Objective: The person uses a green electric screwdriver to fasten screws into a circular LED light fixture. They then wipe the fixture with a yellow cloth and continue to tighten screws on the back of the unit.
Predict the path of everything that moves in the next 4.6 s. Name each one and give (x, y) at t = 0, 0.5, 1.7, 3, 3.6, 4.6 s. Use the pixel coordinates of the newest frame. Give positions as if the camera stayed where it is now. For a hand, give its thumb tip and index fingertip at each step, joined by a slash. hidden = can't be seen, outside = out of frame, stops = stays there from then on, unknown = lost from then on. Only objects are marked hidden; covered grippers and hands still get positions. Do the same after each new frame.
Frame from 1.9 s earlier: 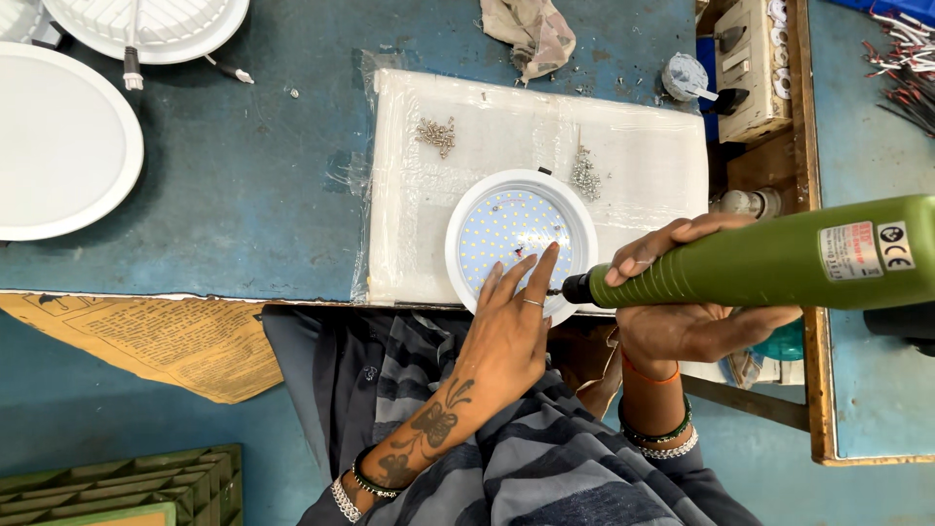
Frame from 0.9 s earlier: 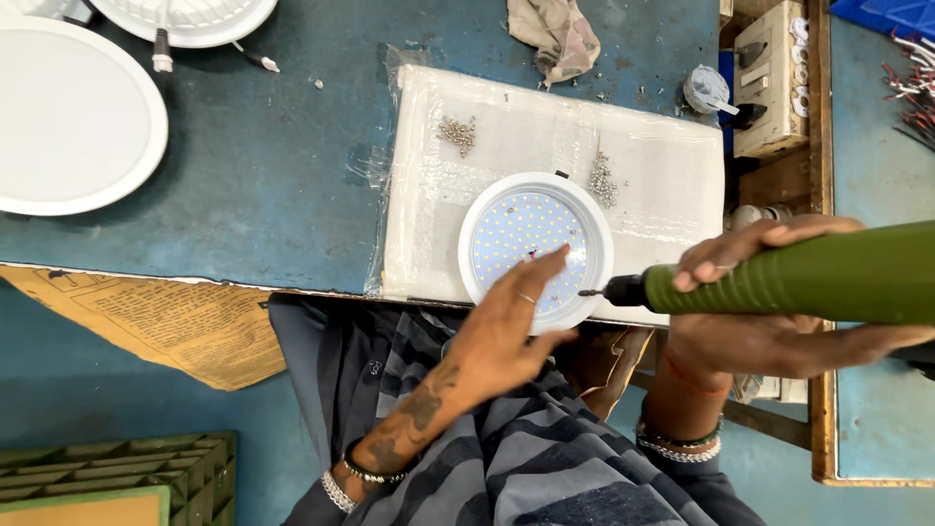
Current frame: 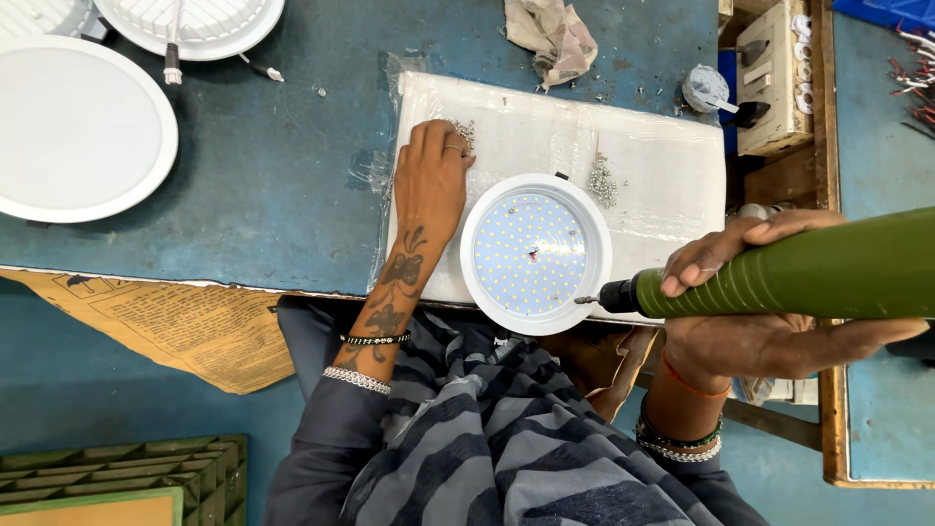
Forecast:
green electric screwdriver: (789, 273) (792, 275) (731, 265) (698, 216) (677, 215) (636, 219)
small metal screw: hidden hidden (518, 304) (493, 272) (485, 272) hidden
left hand: (470, 159)/(460, 151) (461, 156)/(456, 150) (513, 305)/(502, 265) (502, 306)/(463, 227) (491, 293)/(460, 227) (464, 289)/(449, 233)
right hand: (914, 351)/(756, 254) (917, 356)/(760, 256) (885, 332)/(713, 238) (774, 281)/(638, 200) (726, 270)/(609, 202) (648, 286)/(560, 209)

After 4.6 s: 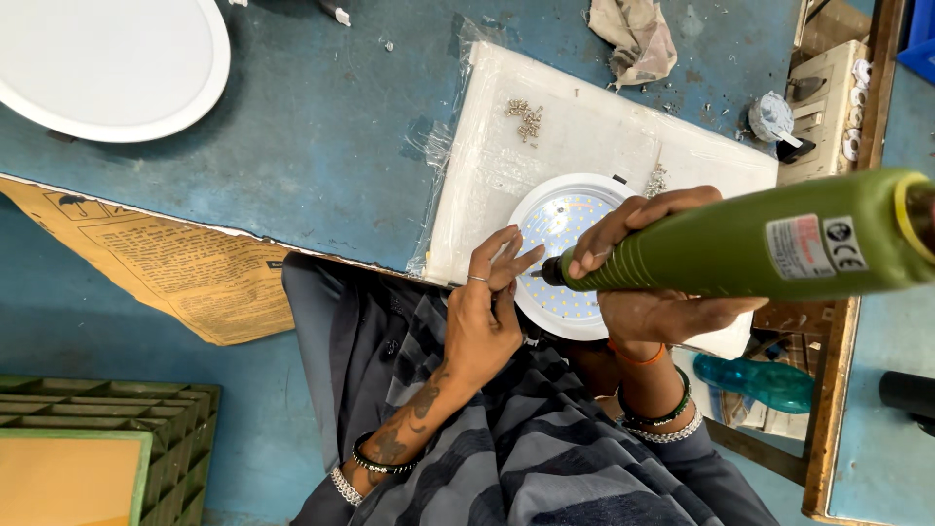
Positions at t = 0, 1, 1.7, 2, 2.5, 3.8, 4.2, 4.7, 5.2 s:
green electric screwdriver: (745, 244) (841, 333) (821, 336) (794, 364) (798, 362) (846, 247) (828, 262) (849, 247) (827, 204)
left hand: (507, 283)/(507, 225) (550, 224)/(526, 160) (540, 219)/(525, 162) (537, 216)/(528, 165) (531, 214)/(525, 167) (531, 219)/(533, 180) (528, 221)/(530, 185) stops
right hand: (759, 315)/(648, 221) outside/(804, 314) (890, 423)/(779, 304) (874, 441)/(759, 319) (848, 426)/(749, 315) (889, 322)/(799, 216) (865, 333)/(771, 233) (876, 319)/(785, 219) (837, 276)/(744, 178)

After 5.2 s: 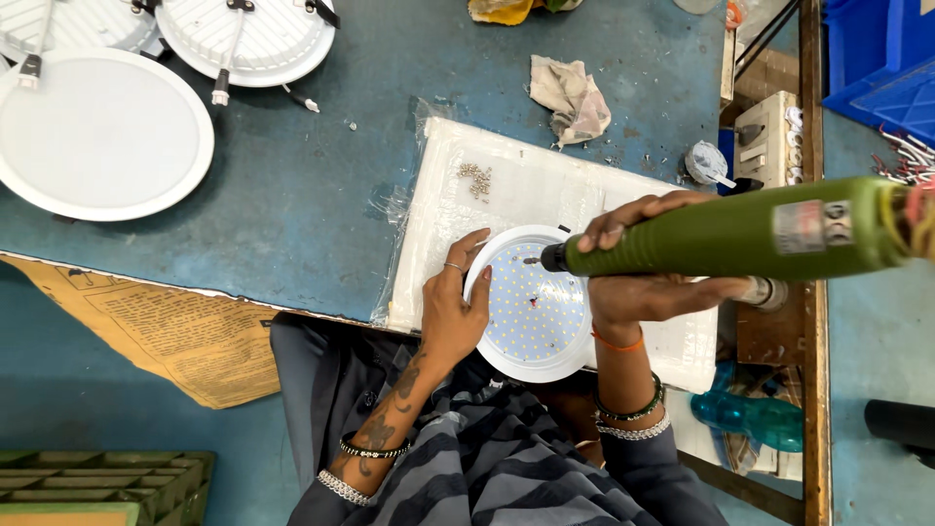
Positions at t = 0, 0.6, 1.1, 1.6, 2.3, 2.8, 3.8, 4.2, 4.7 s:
green electric screwdriver: (730, 237) (680, 219) (584, 176) (639, 209) outside outside outside outside (889, 312)
round white LED light fixture: (535, 302) (532, 301) (528, 290) (528, 292) (533, 322) (552, 311) (528, 308) (484, 260) (482, 279)
left hand: (486, 268)/(482, 229) (485, 268)/(482, 227) (480, 261)/(483, 217) (480, 262)/(481, 219) (498, 274)/(495, 243) (581, 343)/(633, 318) (555, 369)/(592, 352) (441, 262)/(437, 224) (452, 268)/(426, 236)
right hand: (746, 300)/(663, 217) (717, 297)/(642, 214) (722, 305)/(633, 225) (705, 290)/(625, 223) (932, 345)/(796, 276) outside/(806, 290) (920, 349)/(829, 263) (887, 343)/(929, 327) (653, 262)/(651, 255)

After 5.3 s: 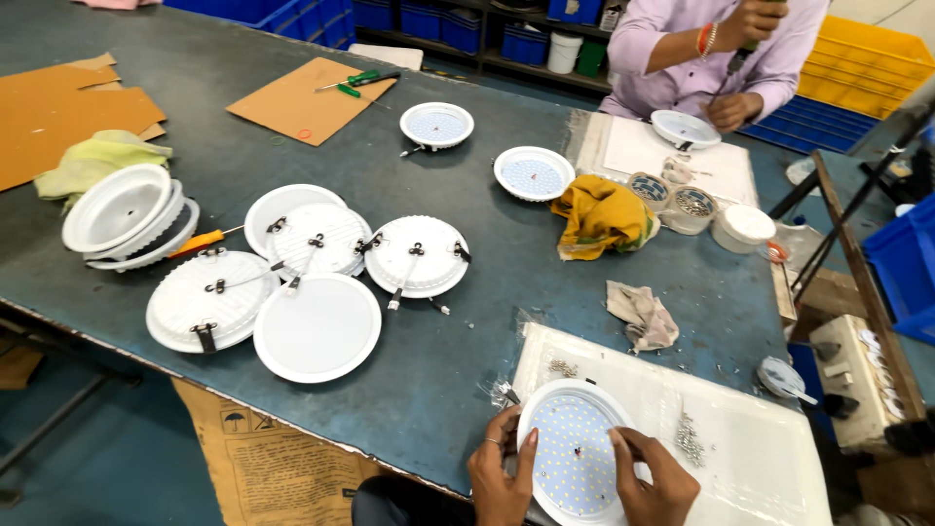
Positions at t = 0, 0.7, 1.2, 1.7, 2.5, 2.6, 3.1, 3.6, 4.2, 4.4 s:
round white LED light fixture: (576, 451) (587, 455) (636, 421) (563, 474) (542, 454) (543, 453) (543, 461) (542, 455) stops
left hand: (531, 432)/(518, 407) (536, 444)/(514, 401) (533, 457)/(514, 417) (501, 440)/(502, 410) (533, 457)/(498, 403) (535, 460)/(500, 404) (537, 467)/(505, 412) stops
right hand: (614, 435)/(623, 428) (590, 398)/(595, 371) (680, 393)/(680, 388) (632, 507)/(617, 483) (579, 451)/(574, 446) (577, 452)/(572, 447) (573, 452)/(571, 449) (571, 454)/(567, 445) stops

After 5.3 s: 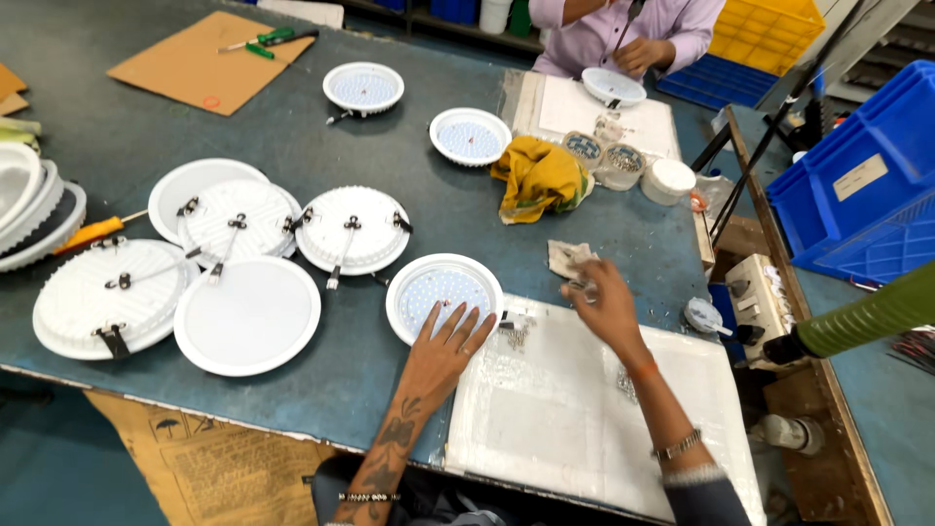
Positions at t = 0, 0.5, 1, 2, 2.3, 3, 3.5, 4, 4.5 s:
yellow cloth: (541, 177) (541, 175) (676, 151) (467, 349) (369, 346) (374, 355) (373, 352) (375, 339) (373, 336)
left hand: (459, 345)/(493, 310) (446, 354)/(462, 292) (446, 351)/(460, 290) (435, 336)/(445, 328) (335, 335)/(351, 332) (348, 353)/(347, 343) (349, 346)/(346, 334) (352, 332)/(351, 326) (354, 336)/(337, 324)
right hand: (563, 290)/(571, 269) (537, 209)/(535, 178) (728, 159)/(721, 149) (487, 384)/(474, 360) (503, 253)/(491, 244) (543, 154)/(544, 157) (541, 163)/(541, 166) (559, 194)/(557, 185) (532, 221)/(525, 227)

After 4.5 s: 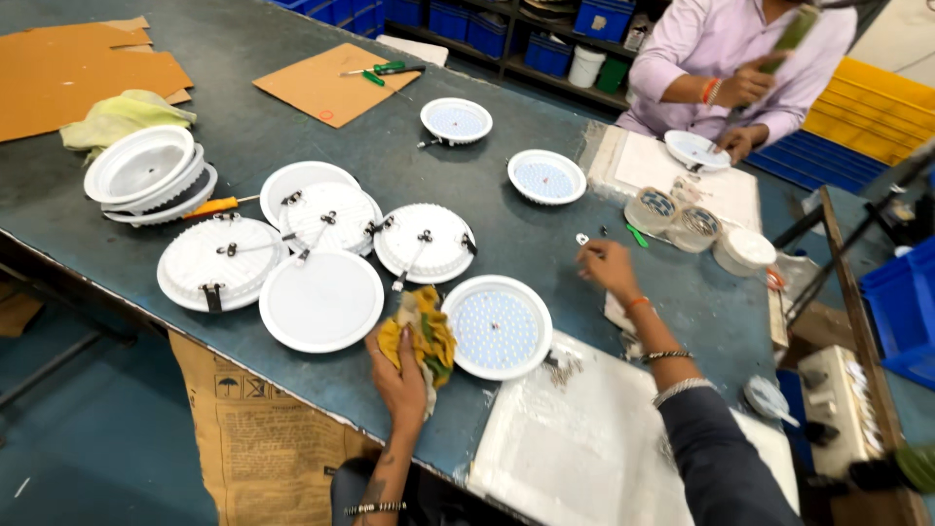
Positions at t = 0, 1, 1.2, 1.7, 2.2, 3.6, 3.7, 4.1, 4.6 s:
round white LED light fixture: (495, 327) (615, 384) (597, 460) stops
yellow cloth: (418, 338) (430, 322) stops
left hand: (403, 333)/(389, 319) (482, 342)/(469, 299) (512, 380)/(507, 341) (572, 488)/(560, 423) (596, 495)/(573, 422) outside/(610, 423) outside/(609, 421) outside/(605, 419) outside/(599, 420)
right hand: (585, 254)/(577, 259) (660, 390)/(648, 371) (602, 481)/(596, 469) outside/(612, 494) (630, 442)/(632, 435) (611, 461)/(613, 453) (611, 460)/(611, 450) (611, 463)/(608, 447) (612, 472)/(610, 456)

